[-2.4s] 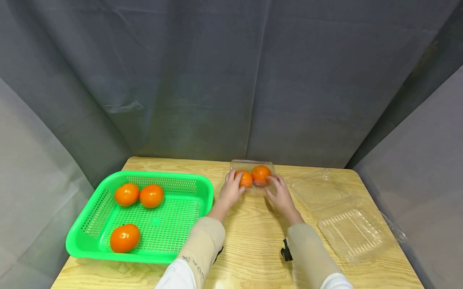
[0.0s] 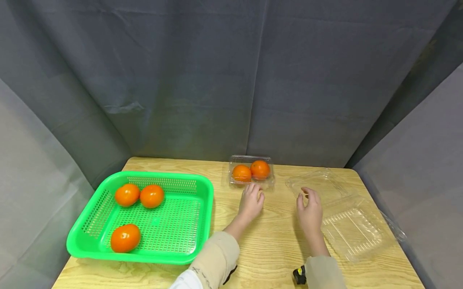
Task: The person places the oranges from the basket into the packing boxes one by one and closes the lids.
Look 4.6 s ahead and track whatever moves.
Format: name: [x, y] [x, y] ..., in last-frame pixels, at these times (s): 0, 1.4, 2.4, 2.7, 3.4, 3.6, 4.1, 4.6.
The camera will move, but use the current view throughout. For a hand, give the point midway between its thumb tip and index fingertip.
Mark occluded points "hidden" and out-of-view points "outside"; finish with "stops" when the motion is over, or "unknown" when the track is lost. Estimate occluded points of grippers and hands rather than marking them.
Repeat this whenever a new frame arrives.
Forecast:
open clear plastic clamshell box: [337, 213] [338, 213] [338, 215] [331, 215] [330, 214] [327, 214] [321, 211] [311, 209]
left hand: [268, 190] [310, 212] [319, 215] [313, 213] [311, 212] [309, 210] [302, 209] [292, 207]
right hand: [305, 191] [376, 233] [379, 247] [374, 250] [369, 248] [370, 247] [374, 235] [367, 232]

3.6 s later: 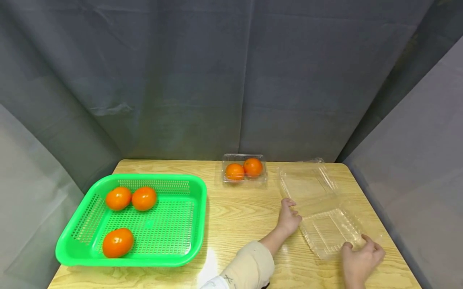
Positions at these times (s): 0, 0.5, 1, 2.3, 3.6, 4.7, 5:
open clear plastic clamshell box: [320, 209] [313, 207] [304, 205] [267, 203] [249, 199] stops
left hand: [302, 206] [295, 205] [285, 203] [245, 198] [227, 189] [227, 188] [229, 186]
right hand: [361, 239] [365, 228] [357, 225] [312, 224] [287, 222] [284, 211] [283, 211]

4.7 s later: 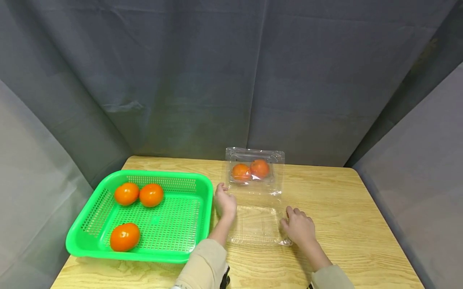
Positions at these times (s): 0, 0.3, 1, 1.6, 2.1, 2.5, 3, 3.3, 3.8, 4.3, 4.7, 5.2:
orange: [125, 238] [125, 238] [125, 238] [125, 238] [125, 238] [125, 238] [125, 238] [127, 236] [128, 235] [132, 231] [139, 221] [156, 209]
left hand: [233, 188] [235, 186] [240, 182] [218, 187] [189, 193] [163, 203] [145, 220] [143, 222] [143, 225] [147, 222] [153, 213] [169, 203]

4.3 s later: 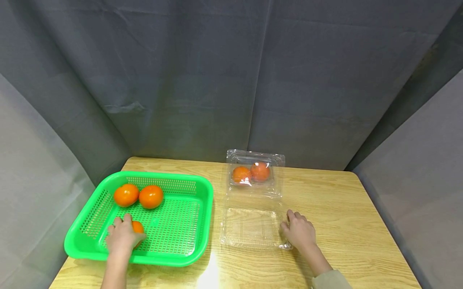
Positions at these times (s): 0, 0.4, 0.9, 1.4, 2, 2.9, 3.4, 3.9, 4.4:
orange: [131, 233] [138, 223] [155, 211] [181, 203] [211, 200] [249, 202] [263, 209] [270, 215] [271, 216]
left hand: [147, 224] [153, 215] [169, 205] [196, 199] [225, 198] [262, 200] [275, 209] [281, 216] [283, 216]

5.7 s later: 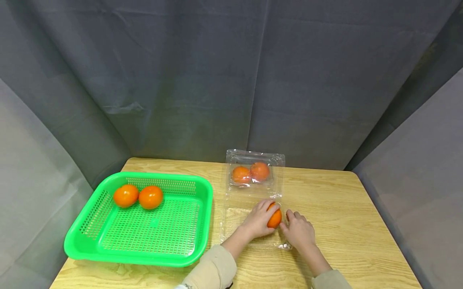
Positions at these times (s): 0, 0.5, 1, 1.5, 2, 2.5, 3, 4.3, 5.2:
left hand: [282, 215] [281, 215] [278, 205] [261, 193] [229, 184] [196, 182] [175, 185] [166, 192] [165, 192]

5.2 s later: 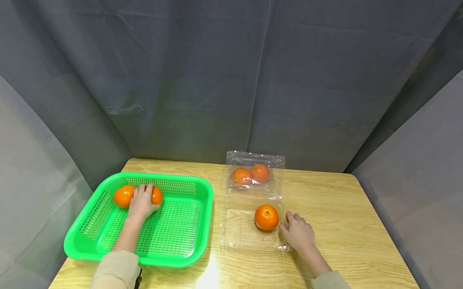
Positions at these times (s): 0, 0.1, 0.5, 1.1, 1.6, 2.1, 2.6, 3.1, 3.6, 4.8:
orange: [152, 197] [153, 196] [157, 192] [173, 187] [188, 185] [203, 189] [219, 196] [237, 206] [244, 217] [252, 227]
left hand: [165, 193] [166, 192] [171, 189] [185, 184] [200, 184] [214, 188] [230, 196] [248, 206] [257, 216] [264, 225]

